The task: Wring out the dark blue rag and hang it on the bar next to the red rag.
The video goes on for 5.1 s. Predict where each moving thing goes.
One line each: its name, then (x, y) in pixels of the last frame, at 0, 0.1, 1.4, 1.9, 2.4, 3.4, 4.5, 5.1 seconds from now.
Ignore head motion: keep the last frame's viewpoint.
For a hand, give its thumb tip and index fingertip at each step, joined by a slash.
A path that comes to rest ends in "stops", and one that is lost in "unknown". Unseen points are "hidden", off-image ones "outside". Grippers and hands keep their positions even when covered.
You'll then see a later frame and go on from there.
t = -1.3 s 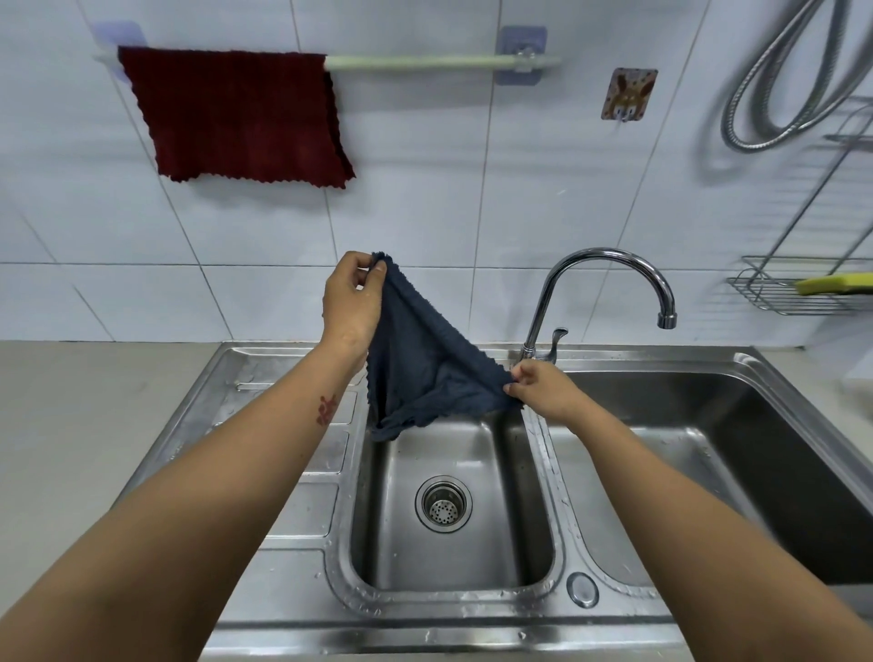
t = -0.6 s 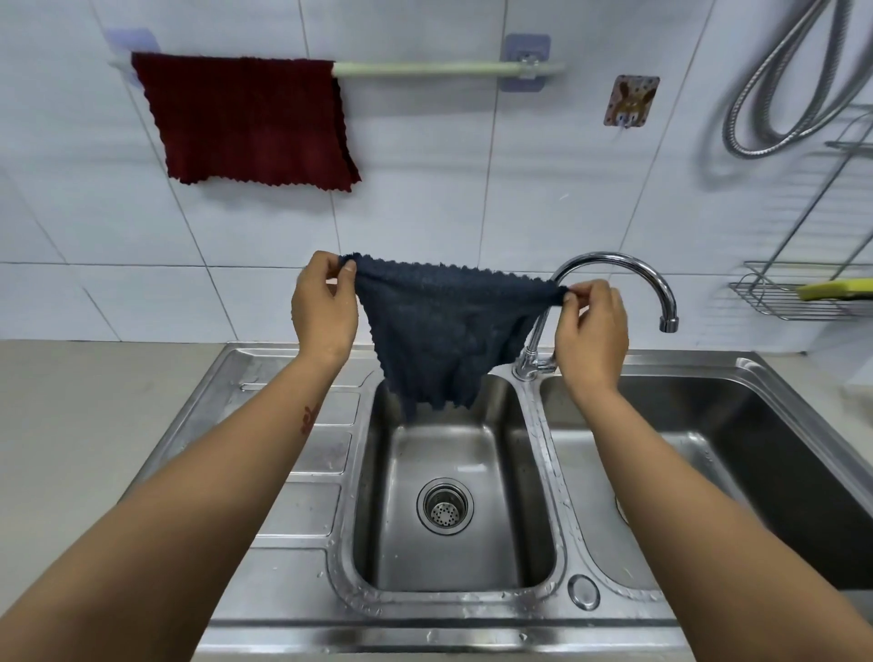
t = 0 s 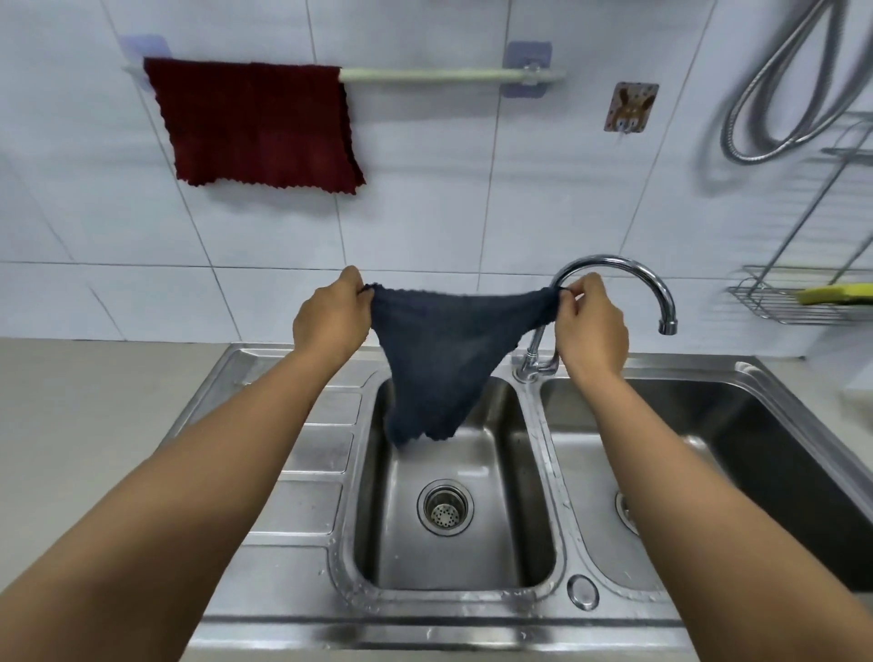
dark blue rag: (447, 345) (462, 330) (427, 267) (404, 144) (404, 90) (410, 117) (413, 118) (414, 126)
left hand: (361, 275)/(349, 290) (355, 266)/(343, 281) (312, 178)/(326, 185) (305, 63)/(320, 66) (340, 17)/(347, 15) (360, 62)/(348, 63) (366, 154)/(365, 183) (366, 154)/(357, 156)
right hand: (568, 292)/(568, 297) (571, 291)/(573, 296) (553, 192)/(548, 206) (522, 53)/(518, 73) (459, 68)/(474, 31) (454, 54)/(475, 60) (475, 126)/(495, 126) (483, 147)/(495, 158)

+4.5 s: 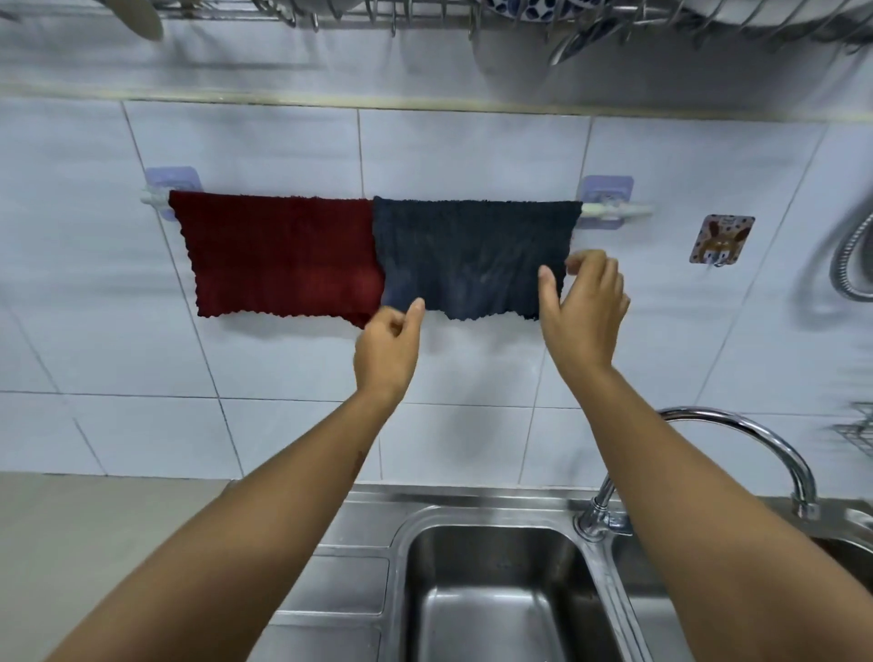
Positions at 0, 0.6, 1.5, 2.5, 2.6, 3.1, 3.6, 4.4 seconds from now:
left hand: (418, 296)/(413, 324) (418, 296)/(405, 294) (402, 303)/(387, 292) (363, 298)/(364, 290) (363, 296)/(368, 292) (360, 299)/(363, 297) (357, 304)/(366, 302) (349, 301)/(350, 312)
right hand: (549, 267)/(569, 264) (556, 286)/(571, 300) (585, 297)/(591, 311) (581, 301)/(588, 316) (581, 303)/(585, 314) (577, 308)/(593, 318) (578, 314)/(589, 316) (578, 312)/(580, 323)

